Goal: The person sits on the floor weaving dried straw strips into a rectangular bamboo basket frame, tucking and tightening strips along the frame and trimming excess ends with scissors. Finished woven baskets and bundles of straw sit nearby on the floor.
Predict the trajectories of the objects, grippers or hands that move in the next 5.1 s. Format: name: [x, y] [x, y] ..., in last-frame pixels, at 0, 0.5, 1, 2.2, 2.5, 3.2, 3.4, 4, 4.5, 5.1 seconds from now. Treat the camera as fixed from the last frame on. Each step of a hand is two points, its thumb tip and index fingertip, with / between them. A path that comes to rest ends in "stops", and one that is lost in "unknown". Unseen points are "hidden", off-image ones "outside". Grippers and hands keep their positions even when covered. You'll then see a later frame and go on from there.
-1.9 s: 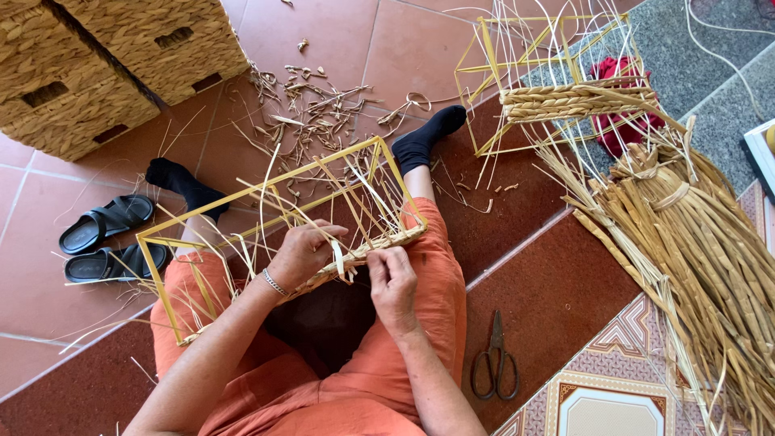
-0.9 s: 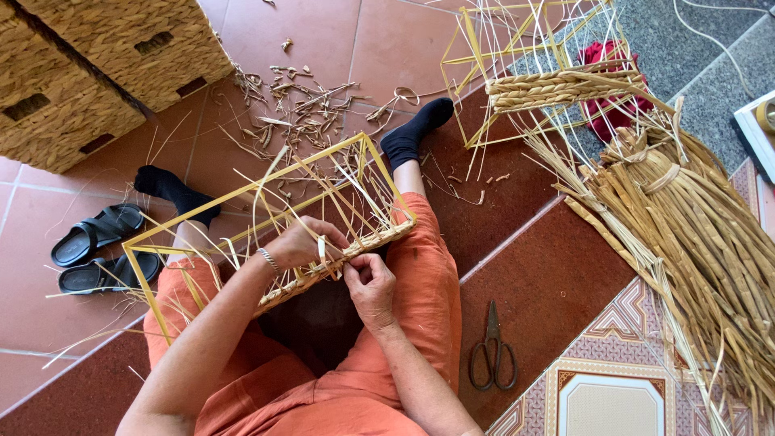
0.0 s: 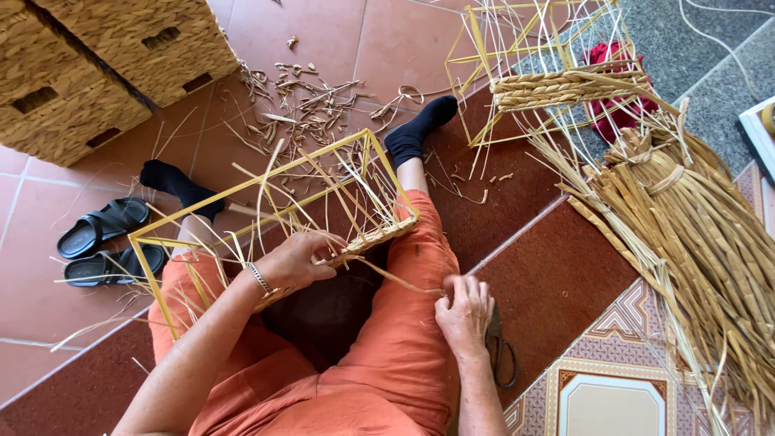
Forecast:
dried straw strip: [390, 276] [392, 273] [362, 273] [346, 260] [341, 255] [337, 252] [338, 253] [338, 253] [387, 267] [360, 258]
left hand: [330, 273]/[343, 247] [343, 260]/[339, 253] [345, 256]/[342, 249] [332, 244]/[340, 240] [335, 242]/[338, 238] [346, 253]/[347, 245] [342, 252]/[341, 248] [341, 252]/[346, 241] [335, 269]/[344, 249] [346, 245]/[343, 245]
right hand: [448, 298]/[451, 288] [361, 260]/[370, 262] [380, 285]/[373, 280] [356, 250]/[351, 257] [364, 261]/[367, 258] [350, 262]/[355, 257] [349, 261]/[355, 255] [356, 262]/[361, 264] [443, 284]/[449, 273] [361, 259]/[372, 262]

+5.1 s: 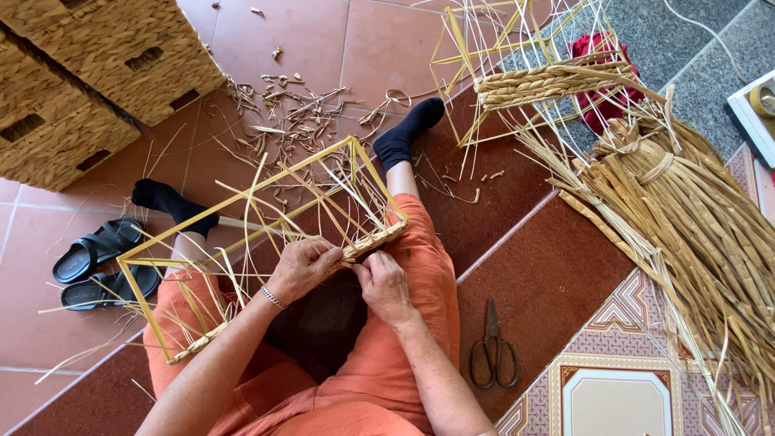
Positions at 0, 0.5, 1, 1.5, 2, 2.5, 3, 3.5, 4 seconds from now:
dried straw strip: [355, 265] [357, 269] [355, 271] [336, 260] [329, 260] [333, 260] [329, 260] [331, 260] [379, 265]
left hand: [340, 253]/[337, 254] [344, 261]/[346, 251] [330, 256]/[328, 231] [322, 261]/[334, 231] [332, 244]/[333, 235] [344, 253]/[344, 247] [339, 255]/[342, 257] [341, 254]/[339, 252] [331, 261]/[344, 257]
right hand: [356, 266]/[367, 269] [364, 269]/[376, 271] [370, 284]/[365, 281] [345, 271]/[348, 285] [359, 264]/[364, 259] [349, 259]/[359, 261] [349, 267]/[354, 263] [354, 265]/[363, 263] [419, 272]/[418, 278]

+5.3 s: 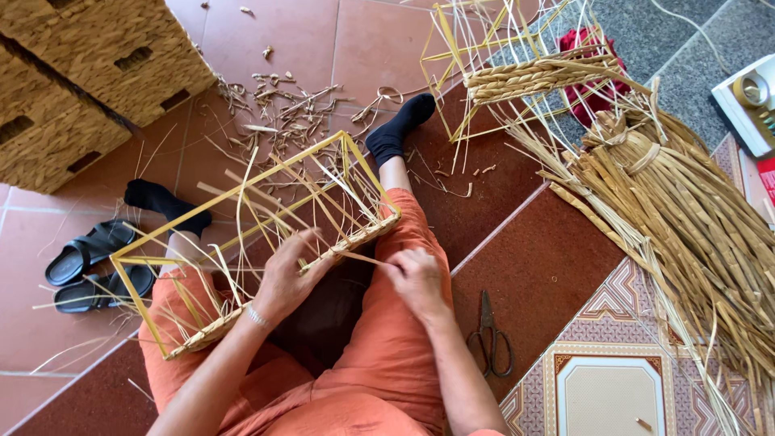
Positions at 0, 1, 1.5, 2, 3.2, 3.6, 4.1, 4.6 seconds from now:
rectangular yellow basket frame with woven straw base: [257, 242] [274, 238] [273, 240] [272, 242] [260, 225] [256, 244] stops
dark metal scissors: [487, 335] [506, 313] [387, 297] [374, 291] [413, 242] [406, 315] [370, 332] [365, 320]
dried straw strip: [366, 259] [344, 279] [344, 279] [344, 279] [344, 279] [344, 279] [276, 365] [242, 386]
left hand: [327, 260]/[320, 233] [333, 277]/[342, 268] [329, 273]/[333, 280] [330, 278]/[331, 288] [173, 304]/[162, 290] [159, 274]/[135, 272] [324, 298]/[327, 307] [325, 307]/[330, 307]
right hand: [381, 266]/[390, 268] [503, 311]/[504, 298] [395, 302]/[377, 287] [372, 295]/[362, 284] [402, 235]/[407, 225] [401, 311]/[400, 293] [388, 332]/[369, 320] [370, 316]/[374, 321]

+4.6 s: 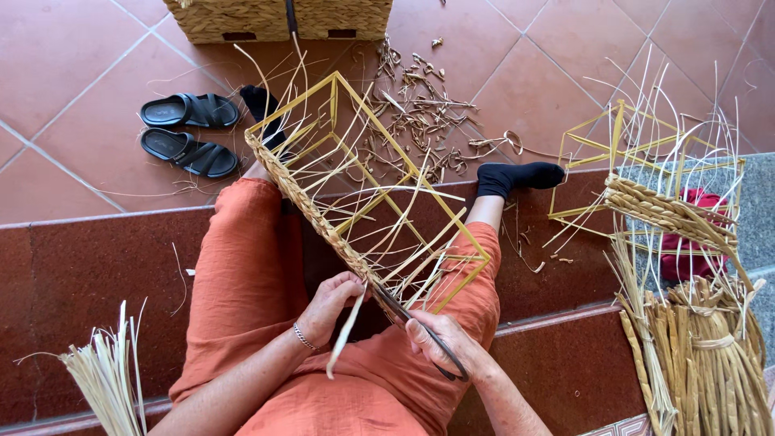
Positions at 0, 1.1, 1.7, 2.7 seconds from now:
rectangular yellow basket frame with woven straw base: [363, 200] [361, 198] [361, 198] [352, 188]
dark metal scissors: [417, 328] [410, 342] [494, 374] [479, 387]
left hand: [360, 286]/[364, 289] [356, 297]/[354, 303] [330, 283]/[334, 275] [394, 333]/[413, 303]
right hand: [410, 324]/[401, 328] [394, 347]/[398, 339] [479, 368]/[499, 364] [488, 366]/[498, 363]

